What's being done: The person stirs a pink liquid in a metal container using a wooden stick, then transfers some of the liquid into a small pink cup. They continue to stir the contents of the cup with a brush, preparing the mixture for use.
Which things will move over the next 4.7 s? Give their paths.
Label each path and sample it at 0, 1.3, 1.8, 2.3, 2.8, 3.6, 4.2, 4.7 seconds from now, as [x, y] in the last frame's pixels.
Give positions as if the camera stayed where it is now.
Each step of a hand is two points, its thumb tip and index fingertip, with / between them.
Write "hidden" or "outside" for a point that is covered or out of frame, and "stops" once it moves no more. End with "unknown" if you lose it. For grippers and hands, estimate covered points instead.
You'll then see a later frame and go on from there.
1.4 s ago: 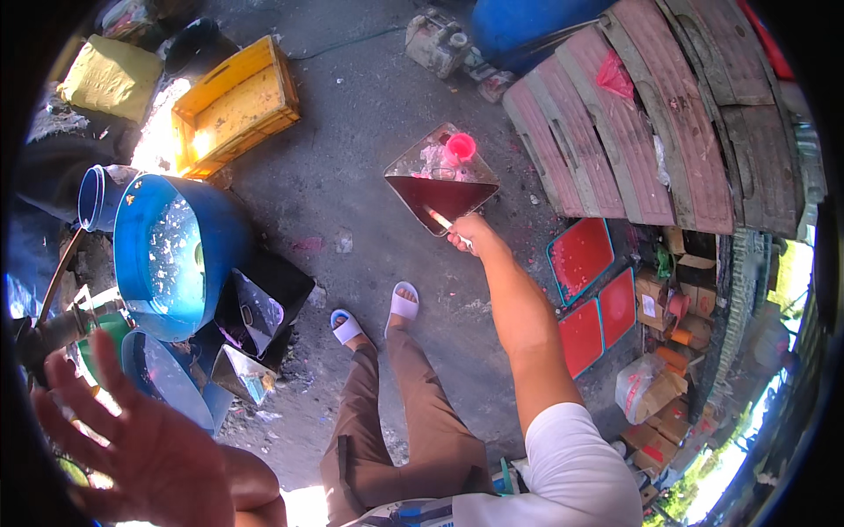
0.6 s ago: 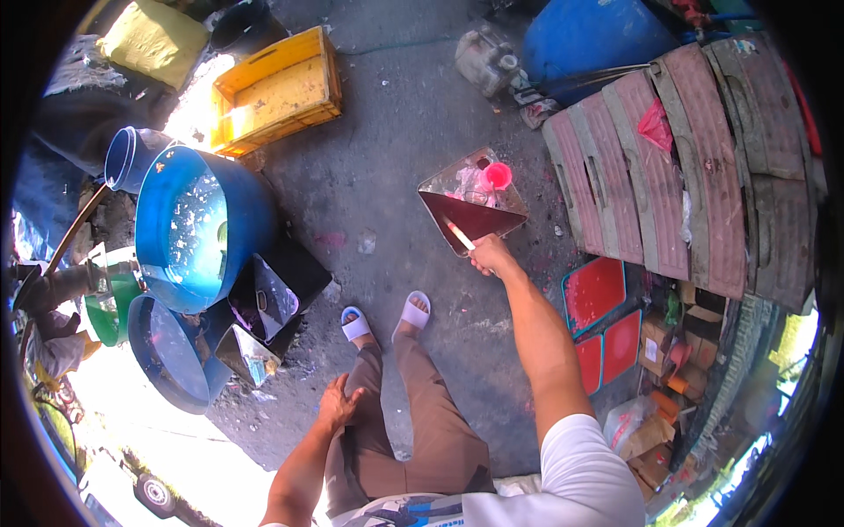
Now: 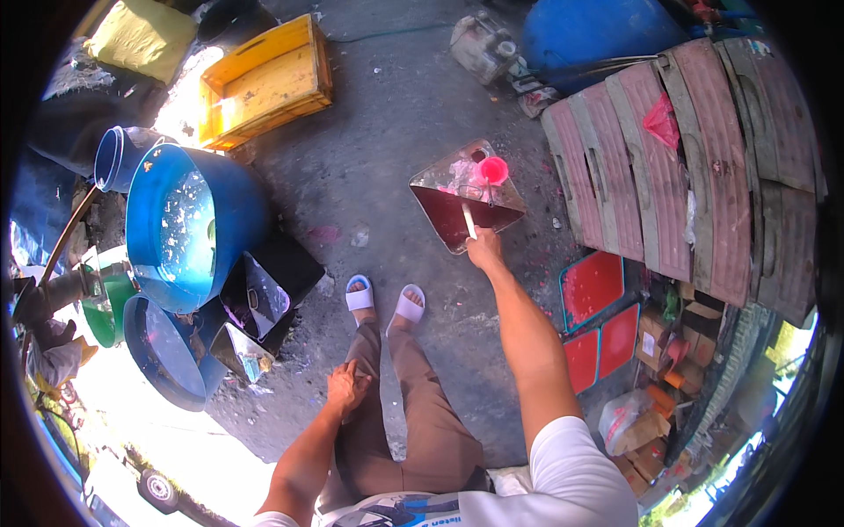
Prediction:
wooden stirring stick: [470, 221] [448, 255] [464, 234] [457, 240] [459, 239] [460, 239] [471, 237] [443, 235]
left hand: [370, 379]/[354, 361] [445, 212]/[438, 188] [481, 198]/[478, 187] [483, 170]/[475, 167] [492, 167]/[483, 164] [495, 156]/[490, 155] [489, 159]/[488, 156] [482, 160]/[478, 151]
right hand: [470, 238]/[472, 232] [446, 286]/[443, 286] [453, 255]/[449, 258] [448, 264]/[449, 263] [448, 267]/[449, 265] [448, 269]/[452, 266] [455, 260]/[461, 260] [442, 255]/[443, 263]

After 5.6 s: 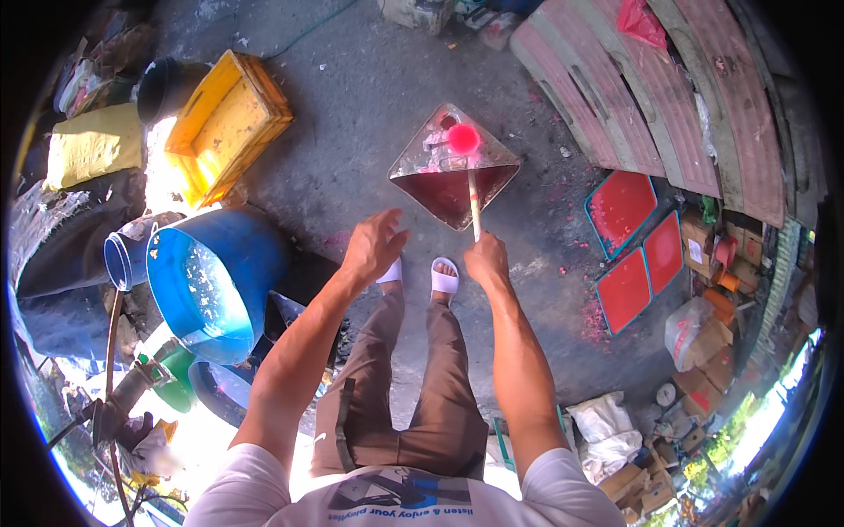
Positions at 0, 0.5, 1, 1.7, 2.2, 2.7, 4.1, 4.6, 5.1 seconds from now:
wooden stirring stick: [475, 211] [455, 220] [467, 216] [458, 210] [465, 225] [471, 208] [430, 219] [437, 187] [415, 193]
left hand: [404, 236]/[398, 213] [383, 344]/[378, 327] [388, 338]/[381, 322] [389, 346]/[379, 330] [395, 344]/[384, 329] [399, 343]/[385, 328] [425, 242]/[422, 255] [437, 205]/[428, 219] [404, 218]/[398, 216]
right hand: [474, 248]/[478, 243] [462, 242]/[465, 242] [463, 251]/[469, 246] [457, 239]/[462, 235] [477, 253]/[478, 258] [467, 238]/[474, 231] [438, 324]/[445, 307] [455, 298]/[458, 287] [455, 308]/[458, 296]

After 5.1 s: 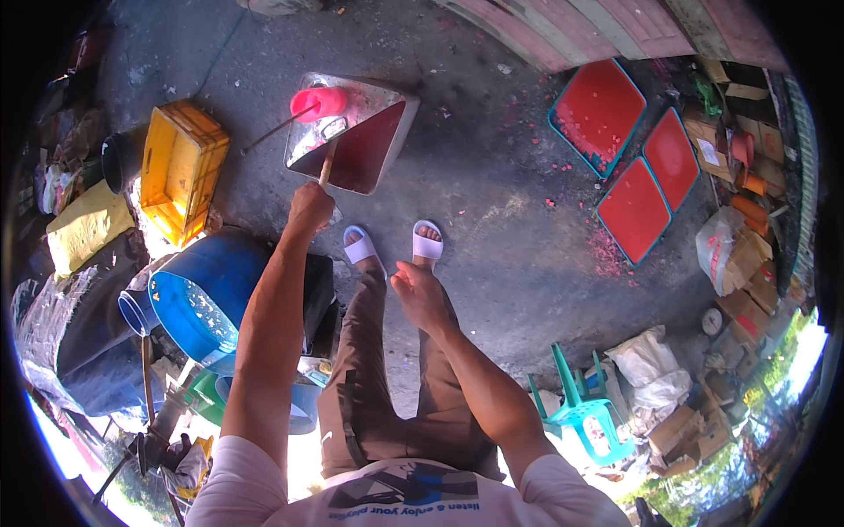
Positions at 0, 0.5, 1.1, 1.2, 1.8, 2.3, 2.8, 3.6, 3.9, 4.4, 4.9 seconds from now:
wooden stirring stick: [327, 169] [340, 155] [357, 151] [341, 152] [350, 155] [359, 167] [360, 170] [374, 192] stops
pale pink wax scraps: [380, 105] [380, 105] [380, 105] [380, 105] [380, 105] [380, 105] [405, 115] hidden hidden hidden hidden
left hand: [321, 198]/[319, 197] [340, 170]/[345, 175] [357, 174]/[360, 178] [340, 176]/[343, 178] [349, 175]/[350, 183] [357, 198]/[360, 202] [361, 201]/[362, 205] [330, 171]/[325, 146] [315, 135]/[322, 114] [318, 134]/[325, 114] [332, 171]/[323, 141]
right hand: [393, 278]/[398, 263] [400, 256]/[407, 239] [399, 210]/[407, 189] [399, 226]/[406, 206] [416, 289]/[421, 271] [378, 123]/[373, 98] [378, 126]/[376, 116] [372, 206]/[371, 205] [374, 224]/[374, 219] stops

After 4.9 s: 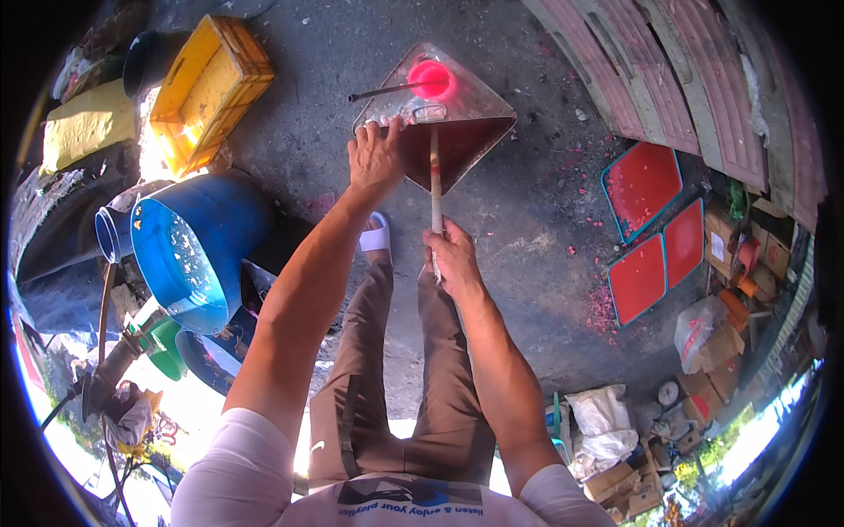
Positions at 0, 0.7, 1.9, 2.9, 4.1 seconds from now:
wooden stirring stick: [437, 198] [437, 198] [447, 186] [449, 177] [427, 184]
left hand: [394, 155]/[396, 119] [398, 153]/[405, 118] [427, 186]/[435, 183] [389, 186]/[393, 181] [410, 201]/[420, 166]
right hand: [424, 232]/[426, 219] [424, 234]/[426, 216] [439, 208]/[437, 203] [452, 200]/[447, 202] [433, 208]/[429, 205]

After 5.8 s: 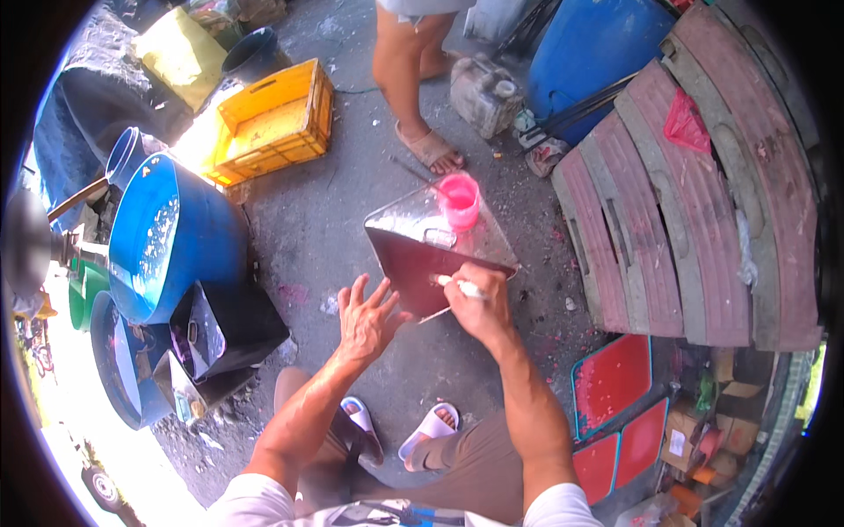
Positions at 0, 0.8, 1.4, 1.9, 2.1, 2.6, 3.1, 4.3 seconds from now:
wooden stirring stick: [456, 285] [462, 273] [460, 279] [460, 273] [454, 268] [464, 271] [474, 274] [449, 261]
left hand: [405, 317]/[393, 294] [416, 302]/[404, 278] [443, 286]/[441, 272] [430, 275]/[436, 262] [432, 274]/[437, 260] [427, 255]/[433, 246] [432, 254]/[439, 244] [431, 259]/[441, 245]
right hand: [449, 281]/[454, 285] [458, 265]/[462, 261] [451, 274]/[453, 279] [452, 265]/[458, 267] [449, 257]/[451, 257] [459, 262]/[466, 264] [476, 261]/[478, 264] [443, 251]/[446, 254]

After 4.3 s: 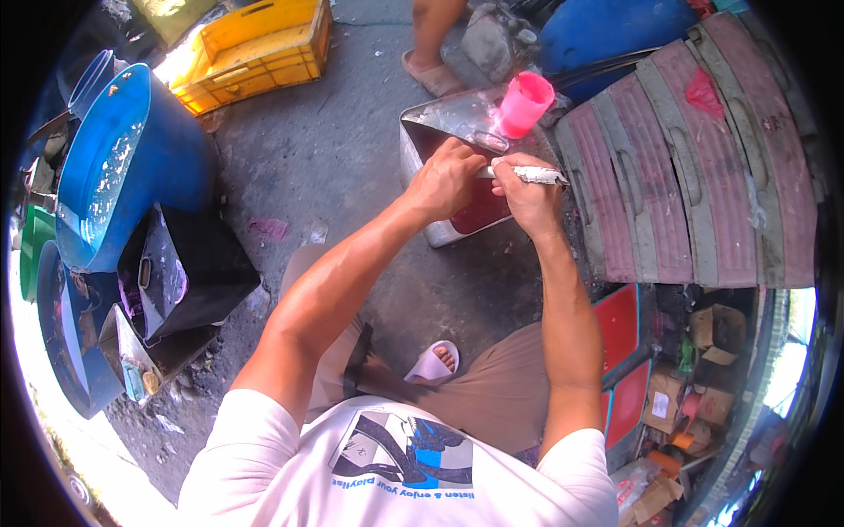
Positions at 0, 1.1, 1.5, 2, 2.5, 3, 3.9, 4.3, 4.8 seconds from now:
wooden stirring stick: [508, 173] [526, 179] [509, 177] [522, 186] [523, 180] [534, 189] [539, 198] stops
small pink cup: [524, 104] [524, 104] [524, 104] [524, 104] [524, 104] [521, 104] [484, 181] [489, 183] [483, 170]
thin dark-handled brush: hidden hidden hidden hidden hidden hidden [572, 186] [598, 201] [579, 178]
left hand: [470, 178]/[483, 164] [469, 178]/[476, 169] [468, 175]/[471, 171] [467, 174]/[471, 169] [491, 152]/[476, 128] [526, 123]/[509, 94] [472, 213]/[482, 154] [488, 208]/[485, 161] [482, 203]/[478, 151]
right hand: [499, 162]/[497, 169] [520, 169]/[522, 178] [506, 167]/[504, 173] [520, 173]/[522, 183] [551, 158]/[559, 159] [567, 182]/[591, 175] [563, 179]/[552, 183] [591, 185]/[582, 191] [569, 160]/[564, 172]

